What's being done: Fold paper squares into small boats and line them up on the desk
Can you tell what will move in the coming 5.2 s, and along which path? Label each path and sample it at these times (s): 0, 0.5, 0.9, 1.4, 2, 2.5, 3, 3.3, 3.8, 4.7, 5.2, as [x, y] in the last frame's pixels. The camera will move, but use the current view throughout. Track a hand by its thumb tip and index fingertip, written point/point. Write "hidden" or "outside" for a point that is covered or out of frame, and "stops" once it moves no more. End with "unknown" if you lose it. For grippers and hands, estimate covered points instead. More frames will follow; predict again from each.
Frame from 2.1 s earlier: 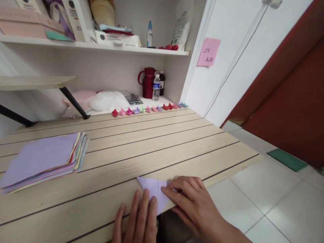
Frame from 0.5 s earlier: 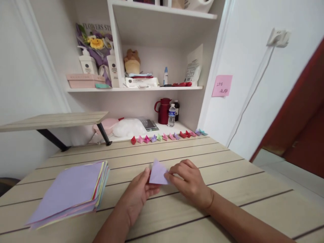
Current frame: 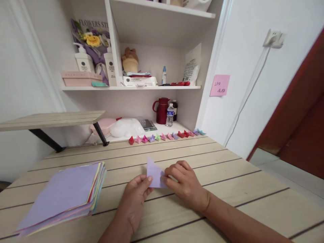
folded lavender origami paper: [155, 175] [166, 187] [162, 178] [172, 183] [167, 181] [168, 180] [169, 176] [165, 174] [171, 179] [168, 184] [165, 176]
left hand: [155, 176]/[153, 178] [161, 174]/[167, 181] [159, 170]/[164, 180] [167, 175]/[161, 187] [161, 172]/[155, 185] [156, 169]/[161, 184] [160, 175]/[158, 184] [158, 172]/[155, 183] [165, 176]/[161, 186] [162, 174]/[157, 186] [157, 171]/[154, 182]
right hand: [169, 179]/[162, 182] [178, 155]/[163, 160] [168, 165]/[162, 173] [171, 170]/[165, 159] [166, 187]/[163, 174] [166, 182]/[163, 175] [168, 178]/[166, 164] [167, 182]/[164, 156] [169, 178]/[166, 162] [168, 180]/[167, 158] [164, 174]/[168, 169]

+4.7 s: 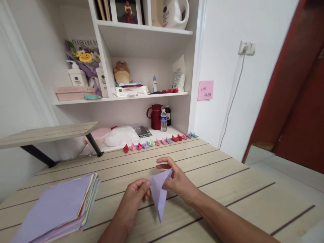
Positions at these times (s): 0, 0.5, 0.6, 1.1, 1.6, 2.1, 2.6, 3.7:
folded lavender origami paper: [159, 190] [156, 182] [156, 184] [166, 194] outside outside outside outside
left hand: [152, 181]/[149, 194] [148, 178]/[146, 190] [149, 178]/[147, 190] [158, 201]/[155, 206] outside/[144, 235] outside outside outside
right hand: [159, 186]/[158, 164] [154, 180]/[158, 175] [154, 182]/[159, 178] [165, 193]/[166, 187] outside/[178, 240] outside outside outside

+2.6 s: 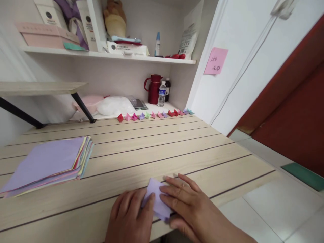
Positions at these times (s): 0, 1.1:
folded lavender origami paper: [157, 198] [160, 210]
left hand: [146, 211]/[154, 196] [146, 218]/[151, 203]
right hand: [171, 225]/[159, 199] [171, 205]/[164, 200]

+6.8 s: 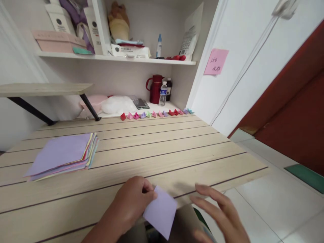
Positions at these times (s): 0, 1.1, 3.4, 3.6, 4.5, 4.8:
folded lavender origami paper: [161, 212] [160, 197] [155, 196] [157, 198] [146, 135] [151, 134]
left hand: [154, 195]/[153, 201] [149, 208]/[153, 204] unknown
right hand: [190, 235]/[186, 204] [174, 205]/[167, 198] [163, 206]/[155, 184] [170, 211]/[159, 192] [146, 131]/[151, 133] [149, 131]/[155, 134]

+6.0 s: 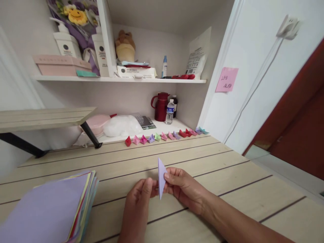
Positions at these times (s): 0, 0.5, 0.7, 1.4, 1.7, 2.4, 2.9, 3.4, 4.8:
folded lavender origami paper: [161, 177] [161, 183] [161, 184] [158, 186] [158, 188] [147, 181] [151, 181] [164, 186] [156, 184]
left hand: [154, 179]/[159, 186] [160, 184]/[159, 183] [160, 185]/[159, 183] [162, 186]/[161, 181] [161, 187]/[161, 188] [143, 183]/[144, 188] [148, 185]/[148, 184] [154, 191]/[159, 187] [149, 189]/[153, 183]
right hand: [164, 176]/[164, 181] [164, 181]/[162, 184] [165, 181]/[162, 184] [161, 182]/[164, 187] [160, 183]/[165, 190] [165, 178]/[165, 172] [154, 196]/[153, 182] [162, 187]/[162, 185] [165, 189]/[161, 188]

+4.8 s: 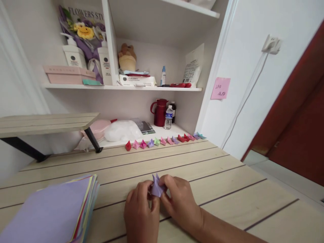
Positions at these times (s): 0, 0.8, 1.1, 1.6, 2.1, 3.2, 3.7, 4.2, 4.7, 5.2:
folded lavender origami paper: [156, 187] [156, 187] [162, 205] outside outside outside outside outside outside outside
left hand: [150, 191]/[153, 185] [147, 192]/[152, 182] [154, 196]/[157, 197] outside outside outside outside outside outside outside
right hand: [165, 191]/[161, 190] [165, 188]/[155, 182] [164, 198]/[161, 200] outside outside outside outside outside outside outside

